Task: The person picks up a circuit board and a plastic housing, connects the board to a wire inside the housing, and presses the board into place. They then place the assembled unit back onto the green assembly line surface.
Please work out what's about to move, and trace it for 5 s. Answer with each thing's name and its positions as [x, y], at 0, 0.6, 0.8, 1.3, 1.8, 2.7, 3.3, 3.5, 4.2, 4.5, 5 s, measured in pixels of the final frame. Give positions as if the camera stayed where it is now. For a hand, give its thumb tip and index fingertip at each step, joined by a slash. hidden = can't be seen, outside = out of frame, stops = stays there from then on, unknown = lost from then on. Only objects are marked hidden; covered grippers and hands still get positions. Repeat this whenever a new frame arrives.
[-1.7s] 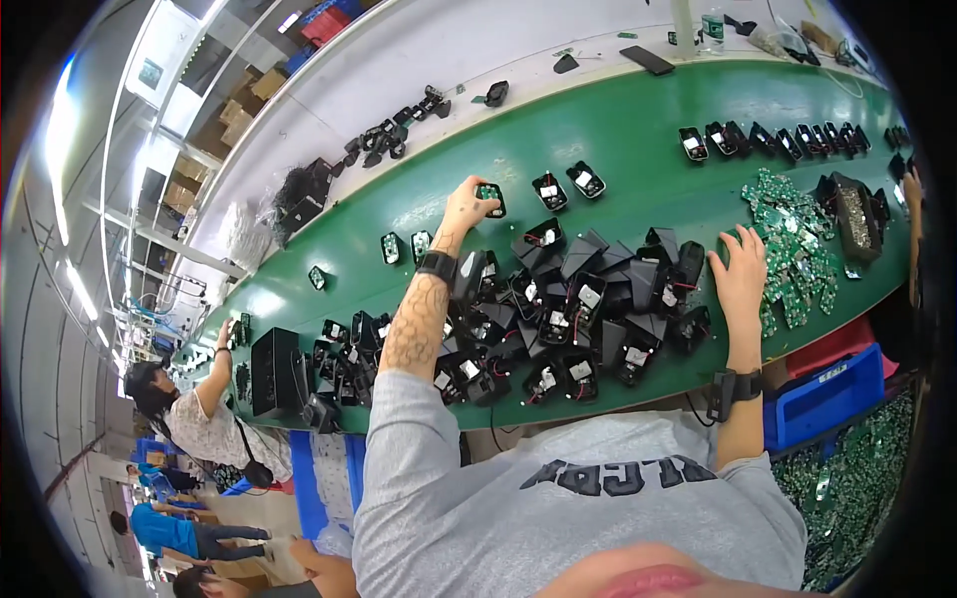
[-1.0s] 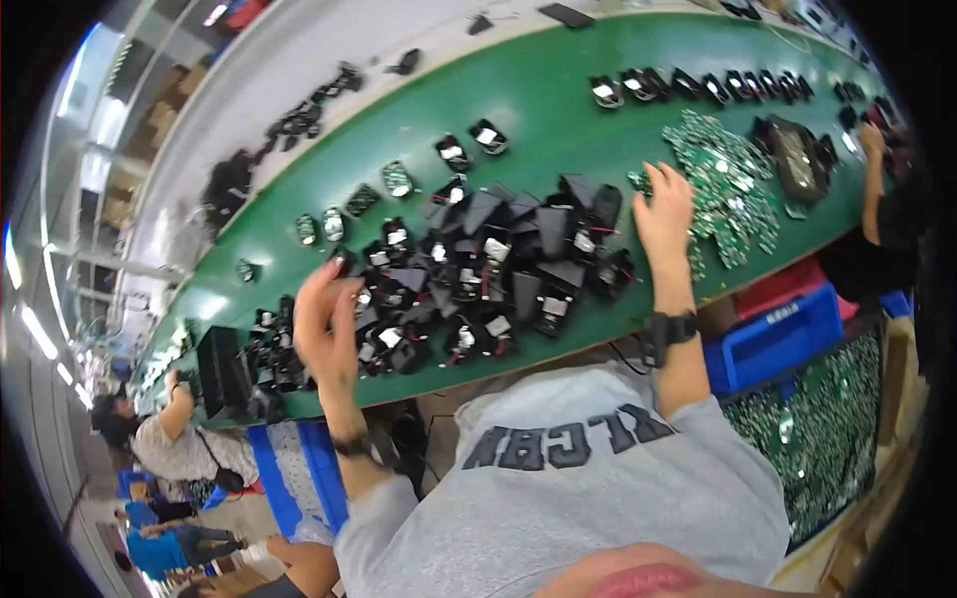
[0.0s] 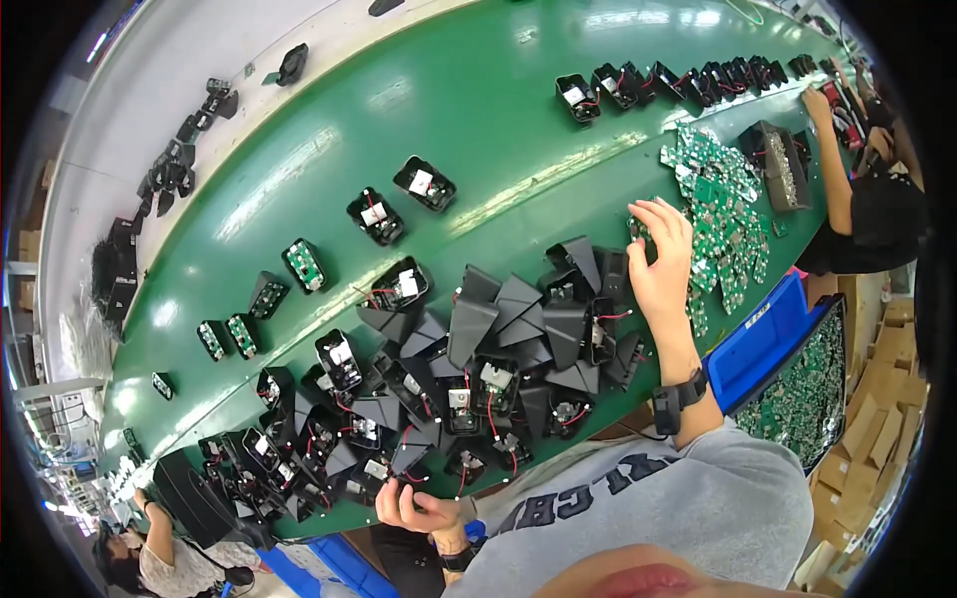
black plastic housing: [375, 215] [375, 215] [375, 215] [370, 183] [488, 374] [494, 361] [486, 359] [489, 364] [454, 338] [449, 348] [433, 362]
green circuit board: [637, 230] [632, 216] [648, 226] [678, 172] [605, 348] [577, 360] [569, 371] [568, 337] [506, 361] [514, 364] [520, 397]
left hand: [419, 492]/[402, 486] [371, 468]/[368, 461] [333, 256]/[326, 237] [376, 191]/[354, 160] [467, 393]/[476, 325] [490, 367]/[476, 311] [487, 362]/[463, 300] [491, 367]/[463, 304] [503, 376]/[407, 288] [494, 376]/[387, 351] [492, 373]/[424, 401]
right hand: [647, 239]/[640, 208] [635, 218]/[637, 196] [645, 190]/[649, 174] [714, 141]/[702, 106] [626, 282]/[617, 243] [602, 282]/[589, 245] [596, 289]/[586, 253] [596, 270]/[595, 235] [556, 378]/[553, 392] [565, 384]/[576, 338] [537, 401]/[518, 369]

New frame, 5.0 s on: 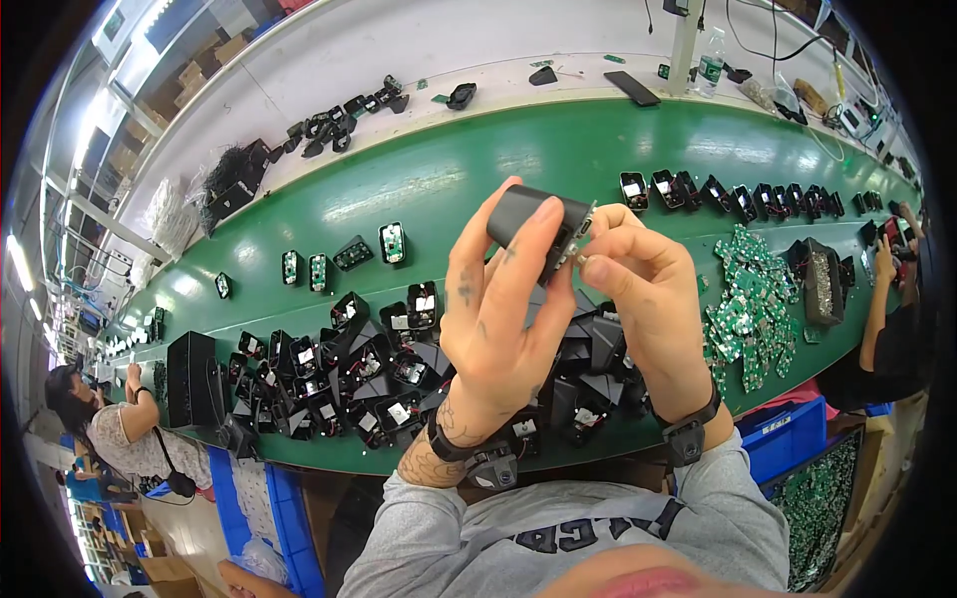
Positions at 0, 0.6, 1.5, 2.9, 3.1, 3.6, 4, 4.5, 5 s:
black plastic housing: [535, 227] [568, 246] [548, 236] [535, 244] [554, 238] [586, 236] [578, 257] [495, 200] [444, 217]
green circuit board: [577, 236] [616, 246] [582, 247] [556, 261] [571, 248] [584, 238] [578, 259] [498, 198] [446, 216]
left hand: [560, 261]/[540, 203] [572, 269]/[581, 232] [571, 279]/[561, 218] [556, 272]/[555, 187] [567, 281]/[558, 176] [603, 276]/[563, 183] [593, 287]/[580, 220] [478, 217]/[471, 178] [444, 210]/[424, 213]
right hand: [581, 279]/[575, 259] [601, 270]/[595, 276] [587, 269]/[592, 221] [600, 260]/[606, 239] [608, 255]/[617, 233] [611, 241]/[623, 210] [595, 265]/[587, 204] [672, 229]/[670, 194] [689, 317]/[693, 294]

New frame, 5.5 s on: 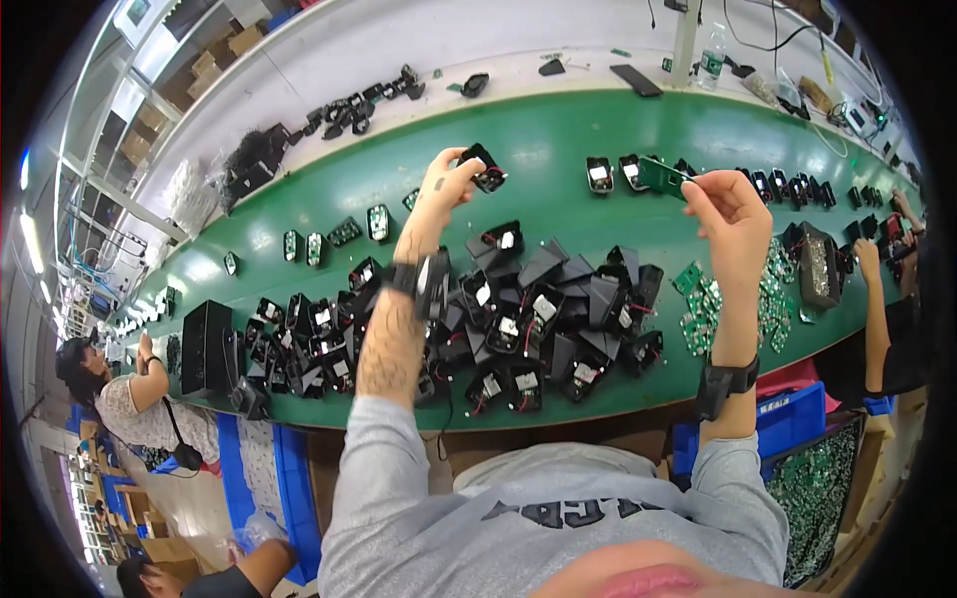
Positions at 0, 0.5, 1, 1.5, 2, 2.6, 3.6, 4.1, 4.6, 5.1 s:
black plastic housing: [481, 167] [434, 209] [512, 208] [497, 183] [496, 186] [490, 180] [533, 199] [550, 204] [565, 219] [532, 198]
green circuit board: [662, 178] [550, 189] [568, 204] [529, 177] [532, 187] [521, 178] [559, 189] [578, 194] [568, 193] [559, 193]
left hand: [479, 172]/[469, 159] [485, 207]/[429, 172] [530, 218]/[508, 177] [532, 194]/[508, 153] [525, 186]/[510, 158] [514, 184]/[492, 150] [547, 205]/[531, 160] [559, 217]/[552, 173] [567, 232]/[574, 185] [556, 209]/[532, 161]
right hand: [685, 191]/[691, 186] [579, 223]/[602, 199] [578, 228]/[600, 205] [559, 230]/[564, 209] [577, 205]/[590, 162] [572, 235]/[575, 196] [576, 218]/[585, 181] [582, 226]/[611, 204] [588, 233]/[618, 214] [582, 236]/[580, 219]

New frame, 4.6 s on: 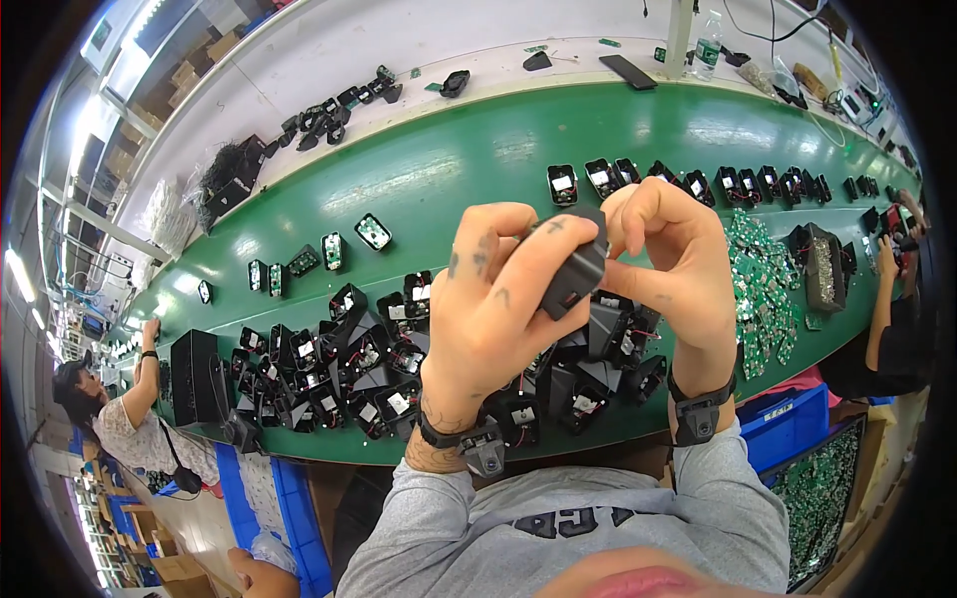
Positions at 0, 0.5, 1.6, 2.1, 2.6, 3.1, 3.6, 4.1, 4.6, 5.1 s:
black plastic housing: [570, 262] [529, 239] [520, 231] [544, 235] [551, 239] [534, 232] [531, 236] [550, 247] stops
green circuit board: [574, 231] [562, 229] [556, 215] [573, 224] [581, 227] [573, 221] [571, 222] [580, 234] [582, 234] [587, 251]
left hand: [570, 271]/[581, 223] [558, 246]/[528, 190] [554, 234]/[521, 184] [561, 237]/[549, 190] [565, 243]/[560, 193] [558, 235]/[535, 181] [553, 238]/[530, 187] [567, 247]/[546, 199] [584, 253]/[535, 195] [575, 268]/[528, 193]
right hand: [596, 273]/[632, 253] [588, 277]/[587, 260] [590, 247]/[582, 233] [599, 250]/[609, 229] [609, 260]/[629, 237] [607, 254]/[604, 242] [602, 256]/[601, 243] [605, 259]/[599, 246] [615, 254]/[611, 236] [595, 288]/[584, 200]

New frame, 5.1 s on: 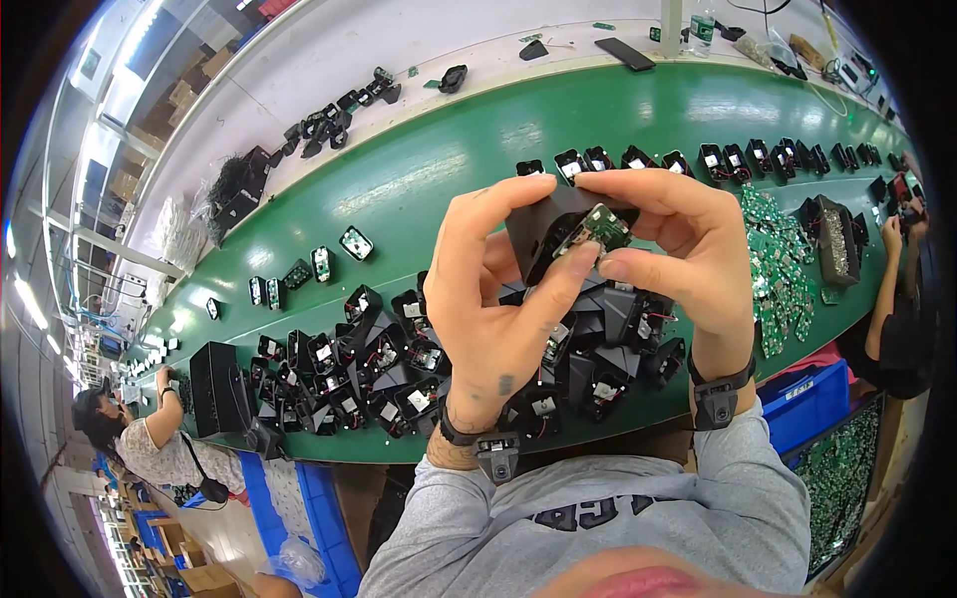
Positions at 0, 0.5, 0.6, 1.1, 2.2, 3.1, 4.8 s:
black plastic housing: [553, 229] [551, 232] [541, 225] [561, 217] [572, 202] [607, 216] [420, 158]
green circuit board: [594, 235] [595, 239] [584, 237] [615, 202] [595, 211] [608, 214] [420, 158]
left hand: [583, 252]/[529, 180] [585, 244]/[531, 180] [574, 233]/[519, 183] [578, 222]/[563, 173] [590, 240]/[555, 138] [611, 252]/[561, 132] [421, 178]/[420, 164]
right hand: [605, 272]/[587, 183] [609, 273]/[597, 203] [608, 260]/[603, 207] [640, 176]/[623, 170] [616, 215]/[612, 155] [613, 217]/[599, 148] [755, 231]/[750, 217]

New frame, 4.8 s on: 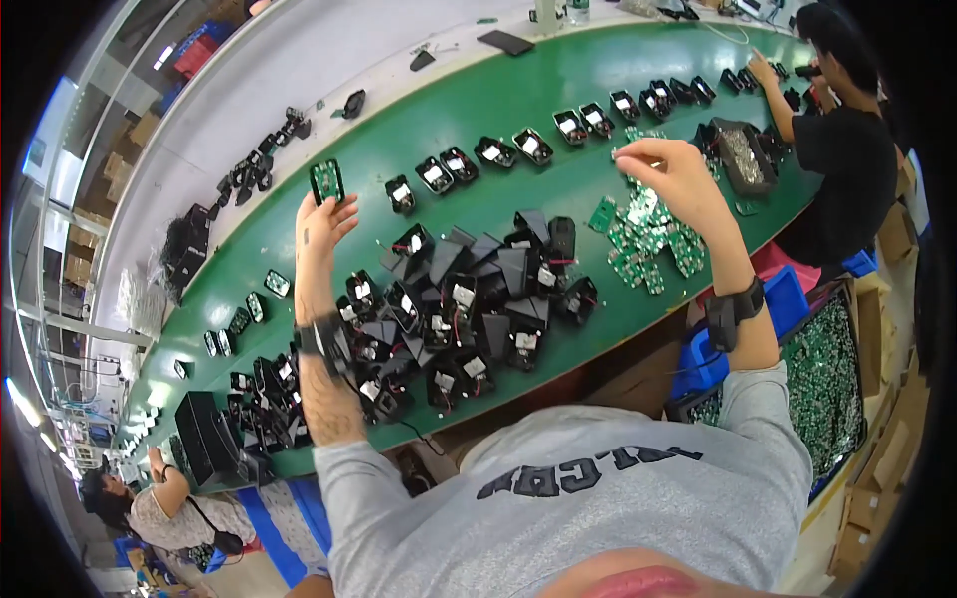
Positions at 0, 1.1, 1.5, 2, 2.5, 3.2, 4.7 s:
black plastic housing: [326, 182] [340, 226] [347, 247] stops
green circuit board: [326, 182] [341, 226] [348, 247] stops
black plastic housing: [399, 194] [375, 181] [501, 308] [527, 312] [536, 316] [531, 322] [552, 335]
green circuit board: [603, 215] [603, 233] [569, 267] [575, 317] [560, 323] [566, 322] [581, 340]
left hand: [331, 199]/[330, 188] [370, 195]/[366, 173] [513, 325]/[492, 278] [540, 331]/[517, 287] [554, 330]/[529, 288] [555, 333]/[534, 307] [559, 349]/[557, 305]
right hand: [622, 160]/[619, 150] [609, 220]/[614, 210] [594, 290]/[601, 275] [580, 350]/[590, 334] [577, 356]/[574, 337] [573, 348]/[575, 337] [584, 338]/[583, 329]

